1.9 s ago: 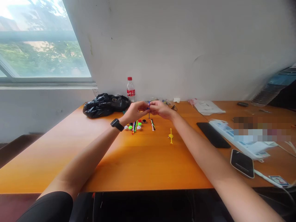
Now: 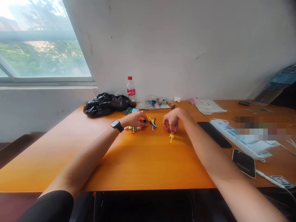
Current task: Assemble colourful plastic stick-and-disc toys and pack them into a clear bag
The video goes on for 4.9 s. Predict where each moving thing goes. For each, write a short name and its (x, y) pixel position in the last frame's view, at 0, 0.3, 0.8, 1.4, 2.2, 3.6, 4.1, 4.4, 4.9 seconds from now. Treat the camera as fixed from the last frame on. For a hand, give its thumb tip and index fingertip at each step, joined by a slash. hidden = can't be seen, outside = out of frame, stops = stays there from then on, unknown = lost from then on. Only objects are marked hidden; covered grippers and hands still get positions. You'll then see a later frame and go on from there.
yellow plastic stick: (172, 136) (157, 113) (150, 107) (149, 106) (152, 121) (147, 125) stops
yellow plastic disc: (172, 136) (157, 114) (150, 108) (148, 108) hidden (144, 128) stops
left hand: (147, 125)/(148, 122) (149, 111)/(149, 109) (149, 108)/(149, 104) (149, 110)/(150, 109) (150, 133)/(151, 131) (145, 126)/(147, 122) (145, 121)/(146, 119) (142, 117)/(142, 116) (139, 115)/(139, 114)
right hand: (174, 136)/(169, 132) (158, 121)/(155, 118) (147, 107)/(146, 109) (146, 108)/(147, 107) (152, 121)/(153, 121) (145, 125)/(146, 120) (147, 125)/(145, 119) (147, 123)/(145, 119) (157, 113)/(156, 111)

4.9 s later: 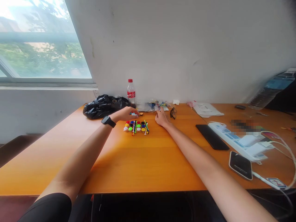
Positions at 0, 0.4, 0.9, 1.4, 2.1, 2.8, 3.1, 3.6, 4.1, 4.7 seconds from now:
clear plastic bag: (160, 105) (160, 105) (158, 107) (155, 115) (163, 132) (166, 125) (165, 120) (161, 107) (146, 106) hidden
green plastic stick: hidden hidden (163, 108) (151, 119) (159, 136) (162, 127) (163, 133) stops
green plastic disc: hidden hidden hidden hidden (159, 136) (162, 128) (163, 133) stops
left hand: (139, 117)/(139, 116) (138, 116)/(139, 114) (156, 116)/(156, 109) (150, 108)/(149, 109) (160, 120)/(159, 121) (163, 114)/(162, 111) (165, 110)/(159, 109) (153, 92)/(152, 94) (144, 106)/(142, 102) (152, 110)/(151, 109)
right hand: (157, 116)/(155, 113) (158, 111)/(156, 106) (157, 95)/(157, 89) (165, 114)/(161, 113) (162, 122)/(162, 122) (167, 112)/(166, 112) (169, 110)/(168, 111) (168, 102)/(167, 102) (164, 108)/(165, 108) (162, 133)/(160, 129)

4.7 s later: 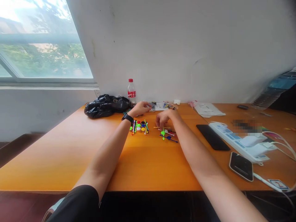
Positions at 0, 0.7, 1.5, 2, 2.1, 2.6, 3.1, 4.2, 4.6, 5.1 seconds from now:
yellow plastic stick: (160, 128) (156, 109) (154, 106) (157, 121) (158, 123) hidden hidden (158, 123) stops
yellow plastic disc: (161, 128) (155, 109) (153, 108) hidden hidden hidden hidden (149, 122) stops
green plastic stick: (163, 133) (163, 133) (163, 133) (163, 133) (163, 133) (162, 134) (163, 132) (155, 107) (158, 115) (162, 124)
green plastic disc: (163, 133) (163, 133) (163, 133) (163, 133) (163, 133) (163, 133) (163, 132) (154, 106) (155, 116) (156, 127)
left hand: (152, 109)/(151, 108) (155, 109)/(155, 112) (155, 111)/(154, 110) (155, 124)/(154, 121) (154, 125)/(153, 121) (152, 124)/(153, 122) (151, 124)/(152, 123) (157, 111)/(154, 108) (154, 116)/(154, 112) (155, 132)/(157, 128)
right hand: (162, 133)/(160, 129) (152, 108)/(157, 111) (150, 110)/(155, 110) unknown

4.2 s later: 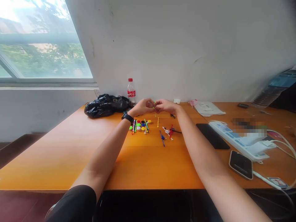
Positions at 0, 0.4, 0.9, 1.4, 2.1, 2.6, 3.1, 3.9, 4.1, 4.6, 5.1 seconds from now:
green plastic stick: (154, 107) (158, 115) (162, 123) stops
green plastic disc: (154, 105) (154, 115) (156, 126) (153, 126) (150, 125) stops
blue plastic stick: (162, 138) (162, 138) (162, 138) (162, 138) (162, 138) (163, 140) (154, 103) (152, 103) (151, 104) (155, 109) (160, 123)
blue plastic disc: (162, 138) (162, 138) (162, 138) (162, 138) (162, 138) (163, 137) (153, 103) (151, 103) (151, 104) (150, 111) (155, 130)
left hand: (157, 111)/(154, 107) (154, 115)/(154, 111) (155, 131)/(157, 127) (151, 127)/(155, 124) (149, 127)/(153, 125) (164, 140)/(167, 137) (154, 103)/(152, 103) (154, 104)/(153, 105) (154, 106)/(152, 107) (152, 112)/(151, 113) (155, 135)/(158, 132)
right hand: (154, 110)/(154, 109) (150, 114)/(154, 113) (157, 122)/(160, 120) (155, 126)/(157, 122) (156, 121)/(158, 117) (159, 117)/(161, 115) (155, 104)/(154, 103) (150, 105)/(152, 104) (150, 107)/(152, 106) (150, 111)/(154, 109) (153, 123)/(155, 119)

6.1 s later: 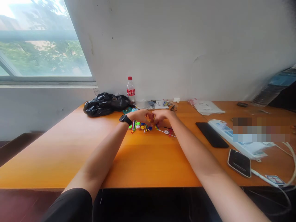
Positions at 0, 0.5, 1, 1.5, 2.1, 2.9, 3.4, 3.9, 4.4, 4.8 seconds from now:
white plastic stick: (166, 132) (167, 133) (164, 128) (149, 99) (152, 102) (159, 122) stops
white plastic disc: (166, 132) (167, 132) (158, 115) (149, 100) (150, 102) hidden hidden hidden (152, 120) (152, 120)
red plastic stick: (170, 131) (170, 131) (170, 131) (170, 131) (170, 131) (170, 131) (170, 131) (170, 130) (150, 103) (150, 101)
red plastic disc: (170, 131) (170, 131) (170, 131) (170, 131) (170, 131) (170, 131) (170, 131) (160, 117) (149, 103) (150, 101)
left hand: (151, 126)/(152, 123) (163, 132)/(165, 128) (163, 128)/(168, 127) (150, 98)/(149, 100) (153, 102)/(150, 105) (157, 121)/(157, 121) (155, 120)/(157, 119) (172, 133)/(172, 131) (156, 100)/(152, 105) (154, 101)/(153, 104)
right hand: (154, 128)/(153, 123) (160, 124)/(159, 119) (160, 118)/(159, 115) (149, 102)/(150, 101) (150, 104)/(152, 102) (159, 120)/(159, 118) (160, 120)/(159, 118) (164, 117)/(160, 115) (156, 101)/(155, 100) (151, 103)/(151, 102)

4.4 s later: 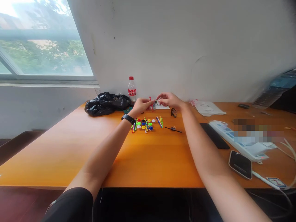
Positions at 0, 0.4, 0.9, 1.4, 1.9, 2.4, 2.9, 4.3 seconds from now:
red plastic stick: (151, 103) (152, 101) (155, 105) (161, 122) stops
red plastic disc: (151, 104) (152, 102) (154, 105) (155, 116) (156, 126) stops
black plastic stick: (173, 129) (173, 129) (173, 129) (173, 129) (174, 129) (174, 125) (156, 102) (158, 103)
black plastic disc: (173, 128) (173, 128) (173, 128) (173, 128) (174, 129) (174, 125) (155, 101) (155, 101)
left hand: (157, 101)/(154, 106) (156, 101)/(155, 104) (156, 108)/(156, 107) (159, 124)/(159, 121) (155, 128)/(158, 125) (155, 125)/(158, 123) (160, 106)/(161, 100) (156, 104)/(156, 101)
right hand: (158, 102)/(157, 101) (153, 103)/(153, 103) (154, 107)/(156, 105) (160, 119)/(162, 118) (173, 130)/(173, 126) (174, 128)/(173, 125) (154, 104)/(159, 102) (152, 102)/(155, 103)

